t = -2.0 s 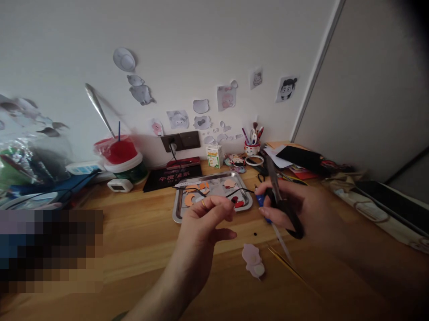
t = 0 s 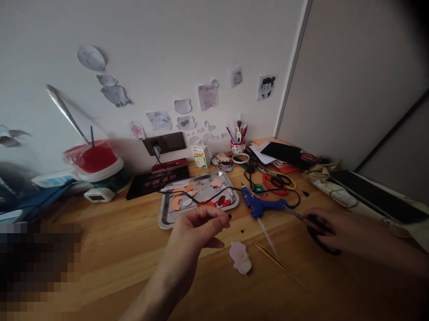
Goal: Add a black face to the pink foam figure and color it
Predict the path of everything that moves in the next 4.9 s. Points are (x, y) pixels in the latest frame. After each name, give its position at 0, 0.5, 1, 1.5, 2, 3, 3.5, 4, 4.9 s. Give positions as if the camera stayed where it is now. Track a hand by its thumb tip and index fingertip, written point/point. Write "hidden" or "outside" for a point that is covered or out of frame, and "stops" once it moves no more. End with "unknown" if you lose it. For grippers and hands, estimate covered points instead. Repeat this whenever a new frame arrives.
black-handled scissors: (306, 222) (292, 255) (266, 254) (263, 253) (263, 252) (264, 252) (264, 252) (264, 253) (269, 255)
tiny black foam piece: (229, 216) (236, 224) (238, 227) (238, 226) (238, 224) (239, 225) (239, 225) stops
left hand: (230, 216)/(226, 221) (236, 223)/(234, 228) (240, 227)/(236, 234) (238, 224)/(235, 231) (238, 224)/(235, 231) (241, 225)/(238, 229) (242, 225)/(239, 230) (242, 227)/(239, 232) (244, 229)/(240, 233)
right hand: (318, 228)/(303, 222) (291, 273)/(275, 263) (261, 282)/(254, 271) (261, 287)/(258, 275) (261, 280)/(248, 266) (259, 280)/(257, 270) (257, 277)/(255, 268) (257, 280)/(256, 267) (266, 300)/(262, 281)

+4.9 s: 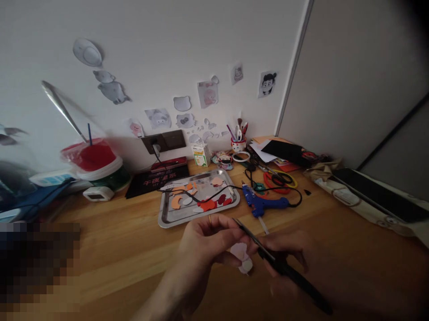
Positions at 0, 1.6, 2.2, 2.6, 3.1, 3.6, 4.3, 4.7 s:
black-handled scissors: (271, 256) (277, 245) stops
tiny black foam piece: (241, 228) (242, 234) (244, 236) (244, 237) (246, 236) (245, 234) (245, 233) (245, 237)
left hand: (246, 229)/(241, 234) (247, 233)/(240, 236) (250, 239)/(239, 241) (249, 239)/(240, 241) (252, 237)/(244, 237) (251, 236)/(247, 234) (245, 235)/(248, 237) (246, 235)/(248, 240)
right hand: (269, 302)/(264, 282) (286, 249)/(271, 231) (289, 253)/(273, 237) (293, 252)/(275, 237) (291, 250)/(275, 235) (291, 251)/(274, 232) (302, 245)/(279, 228) (299, 246)/(276, 226)

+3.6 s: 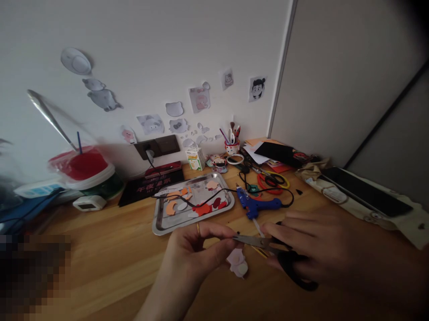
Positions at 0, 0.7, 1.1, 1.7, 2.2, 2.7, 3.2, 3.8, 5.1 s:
black-handled scissors: (269, 246) (269, 244) (269, 246) (270, 245) (270, 246) (311, 231) (297, 236) (267, 237) (267, 238)
tiny black foam piece: (235, 237) (235, 237) (235, 241) (236, 241) (236, 243) (233, 228) (231, 226) (233, 233) (233, 235)
left hand: (241, 239)/(237, 237) (235, 239)/(238, 240) (236, 238)/(238, 243) (237, 239)/(239, 247) (239, 240)/(239, 249) (233, 227)/(236, 231) (235, 227)/(233, 231) (233, 233)/(235, 235) (235, 236)/(235, 238)
right hand: (280, 252)/(264, 234) (290, 245)/(269, 229) (287, 246)/(266, 228) (288, 245)/(269, 229) (291, 239)/(270, 230) (328, 232)/(304, 227) (319, 239)/(288, 236) (287, 232)/(266, 220) (285, 237)/(265, 222)

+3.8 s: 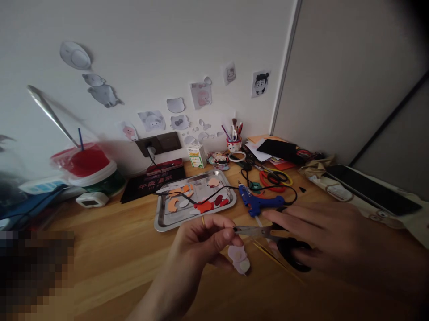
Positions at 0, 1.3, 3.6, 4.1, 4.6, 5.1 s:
black-handled scissors: (271, 235) (271, 235) (318, 219) stops
tiny black foam piece: (236, 230) (236, 233) (247, 245) stops
right hand: (292, 230)/(269, 218) (289, 235)/(269, 220) (248, 248)/(249, 254) (247, 249)/(247, 253) (249, 247)/(250, 251) (258, 249)/(258, 256)

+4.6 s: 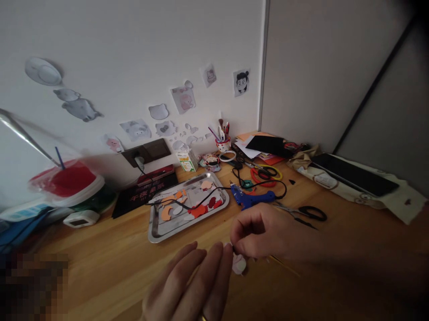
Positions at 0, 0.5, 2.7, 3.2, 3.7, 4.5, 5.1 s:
black-handled scissors: (296, 213) (296, 213) (268, 234) (232, 238) (233, 237) (235, 234) (237, 234)
tiny black foam piece: (234, 250) (236, 248) (205, 223) (203, 224) (204, 223) (207, 223) (208, 225)
right hand: (236, 249)/(237, 253) (244, 250)/(244, 257) (261, 234)/(254, 235) (242, 242)/(227, 214) unknown

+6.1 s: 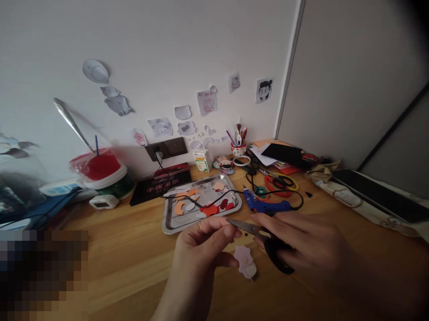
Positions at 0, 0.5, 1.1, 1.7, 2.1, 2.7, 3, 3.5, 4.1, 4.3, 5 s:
black-handled scissors: (261, 236) (268, 233) (269, 233) stops
right hand: (267, 234)/(254, 220) (273, 234)/(260, 215) (285, 232)/(264, 219) (286, 230)/(265, 217) (287, 232)/(265, 219) (286, 232)/(266, 219) (290, 231)/(270, 217) (285, 235)/(266, 220) (288, 231)/(267, 218) stops

